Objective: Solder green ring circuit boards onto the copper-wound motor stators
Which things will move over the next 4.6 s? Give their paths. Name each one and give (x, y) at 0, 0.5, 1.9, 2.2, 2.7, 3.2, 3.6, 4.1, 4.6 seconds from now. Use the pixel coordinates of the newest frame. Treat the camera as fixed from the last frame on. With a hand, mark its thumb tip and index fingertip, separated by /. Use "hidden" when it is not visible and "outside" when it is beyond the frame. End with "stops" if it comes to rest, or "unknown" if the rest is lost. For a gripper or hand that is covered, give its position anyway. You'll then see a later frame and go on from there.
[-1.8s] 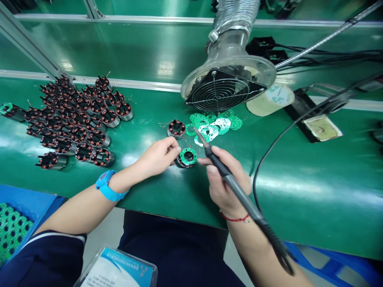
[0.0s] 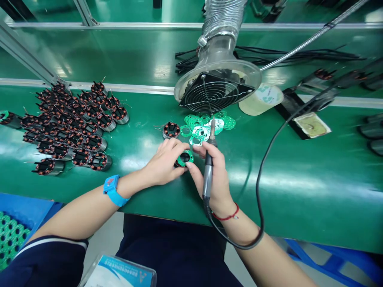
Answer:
soldering iron: (208, 167) (205, 164) (284, 127) (232, 146) (198, 157) (233, 174) (246, 170) (241, 166) (242, 167)
copper-wound stator with green board: (184, 159) (185, 155) hidden (129, 65) stops
copper-wound motor stator: (171, 131) (171, 131) (171, 131) (170, 130) (174, 144) (174, 149) (175, 145) (178, 147) (178, 147)
left hand: (185, 166)/(190, 152) (183, 163)/(183, 147) (155, 80)/(151, 70) (166, 143)/(171, 137) (167, 152)/(175, 137) (169, 154)/(181, 143) (178, 154)/(185, 136) (179, 153)/(189, 138) (178, 153)/(189, 139)
right hand: (187, 163)/(197, 143) (187, 160)/(195, 144) (270, 118)/(268, 111) (218, 142)/(223, 133) (194, 155)/(187, 146) (211, 161)/(208, 150) (218, 160)/(210, 155) (220, 157)/(212, 154) (222, 159)/(215, 153)

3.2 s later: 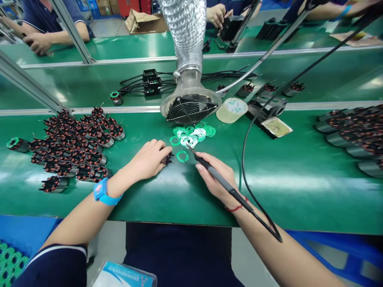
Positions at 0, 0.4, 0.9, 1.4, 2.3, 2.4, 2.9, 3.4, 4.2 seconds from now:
soldering iron: (215, 174) (225, 170) (221, 167) (222, 168) (211, 170) (215, 168) (199, 166) (195, 167) (193, 183)
copper-wound motor stator: (166, 158) (167, 154) (170, 156) (169, 156) (173, 165) (173, 165) (177, 167) (179, 168) (180, 168)
green ring circuit board: (183, 156) (183, 156) (183, 156) (183, 156) (188, 154) (189, 155) (185, 165) (187, 161) (182, 168)
left hand: (162, 162)/(171, 152) (171, 162)/(174, 146) (171, 161)/(178, 148) (170, 161)/(178, 148) (177, 174)/(177, 157) (177, 175)/(178, 158) (179, 175)/(175, 161) (171, 170)/(177, 160) (175, 174)/(186, 161)
right hand: (197, 165)/(193, 156) (203, 164)/(196, 160) (204, 161)/(198, 159) (205, 163)/(200, 158) (191, 159)/(199, 149) (192, 158)/(202, 149) (181, 165)/(188, 147) (184, 166)/(181, 149) (181, 177)/(183, 159)

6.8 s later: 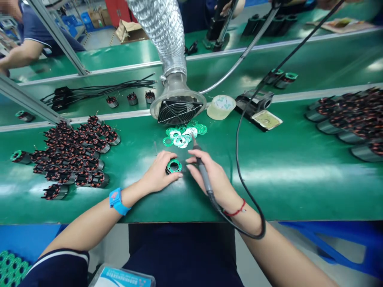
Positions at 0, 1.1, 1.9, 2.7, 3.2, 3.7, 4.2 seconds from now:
soldering iron: (202, 169) (232, 127) (231, 132) (220, 156) (190, 164) (191, 169) hidden
copper-wound motor stator: (150, 96) (150, 96) (141, 94) hidden hidden hidden hidden
copper-wound motor stator: (193, 103) (193, 103) (156, 64) hidden hidden hidden hidden
right hand: (190, 164)/(188, 151) (220, 128)/(221, 116) (220, 127)/(221, 116) (203, 149)/(197, 140) (176, 168)/(175, 150) (180, 166)/(172, 155) unknown

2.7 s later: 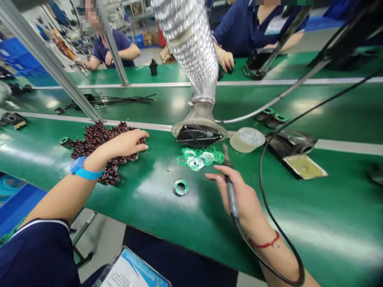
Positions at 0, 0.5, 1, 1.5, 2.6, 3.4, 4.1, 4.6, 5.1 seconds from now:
soldering iron: (231, 191) (198, 189) (198, 195) hidden (197, 190) (193, 194) (218, 199) (197, 192) (198, 189)
copper-wound motor stator: (181, 187) (186, 184) (187, 183) (188, 185) (189, 183) (185, 184) (187, 184) stops
green ring circuit board: (181, 186) (187, 182) (187, 181) (189, 183) (189, 182) (186, 183) (187, 183) stops
left hand: (147, 147)/(150, 138) (174, 185)/(174, 187) (182, 180)/(180, 182) (178, 179)/(177, 181) (180, 177)/(178, 179) (183, 179)/(182, 181) (177, 177)/(176, 178) (177, 177)/(176, 178) (179, 179)/(180, 181)
right hand: (215, 179)/(211, 168) (184, 188)/(187, 171) (188, 188)/(183, 176) unknown

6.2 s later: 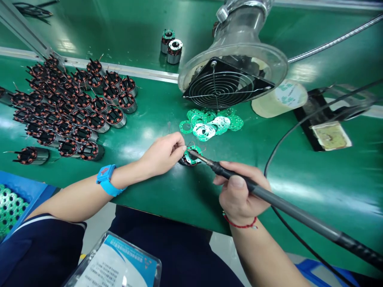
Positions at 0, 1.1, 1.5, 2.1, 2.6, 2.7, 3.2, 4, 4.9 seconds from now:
soldering iron: (247, 184) (218, 167) (212, 168) (212, 164) (288, 134) (292, 138) (327, 142) (203, 149) (205, 150)
copper-wound motor stator: (191, 156) (192, 156) (193, 150) (198, 149) (155, 54) (155, 35) (107, 9) (81, 32) (81, 32)
green ring circuit board: (193, 155) (194, 154) (195, 148) (202, 148) (156, 52) (156, 33) (108, 6) (78, 23) (78, 23)
left hand: (183, 148)/(181, 152) (192, 166)/(195, 147) (190, 161)/(197, 135) (189, 160)/(191, 137) (157, 86)/(156, 60) (158, 66)/(153, 45) (109, 25)/(101, 15) (169, 142)/(175, 139) (178, 148)/(183, 129)
right hand: (230, 175)/(222, 164) (198, 161)/(208, 144) (193, 161)/(204, 142) (194, 158)/(205, 139) (273, 117)/(277, 107) (279, 120)/(281, 108) (323, 123)/(313, 106) (200, 149)/(200, 135) (193, 151)/(198, 133)

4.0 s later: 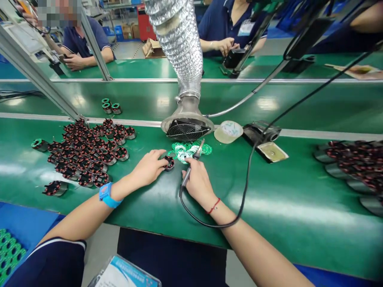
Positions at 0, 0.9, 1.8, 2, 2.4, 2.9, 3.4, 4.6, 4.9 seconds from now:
soldering iron: (189, 171) (190, 172) (215, 195) (215, 194) (215, 194) (214, 193) (207, 201) (209, 200) (208, 194)
copper-wound motor stator: (168, 163) (168, 164) (167, 171) stops
left hand: (162, 167)/(167, 165) (170, 172)/(171, 158) (168, 179)/(173, 165) stops
right hand: (186, 171)/(184, 161) (182, 173)/(183, 159) (199, 187)/(195, 184) (199, 186)/(195, 182) (200, 185)/(196, 182) (198, 185)/(195, 180) (192, 191)/(190, 186) (194, 191)/(193, 184) (195, 188)/(195, 175)

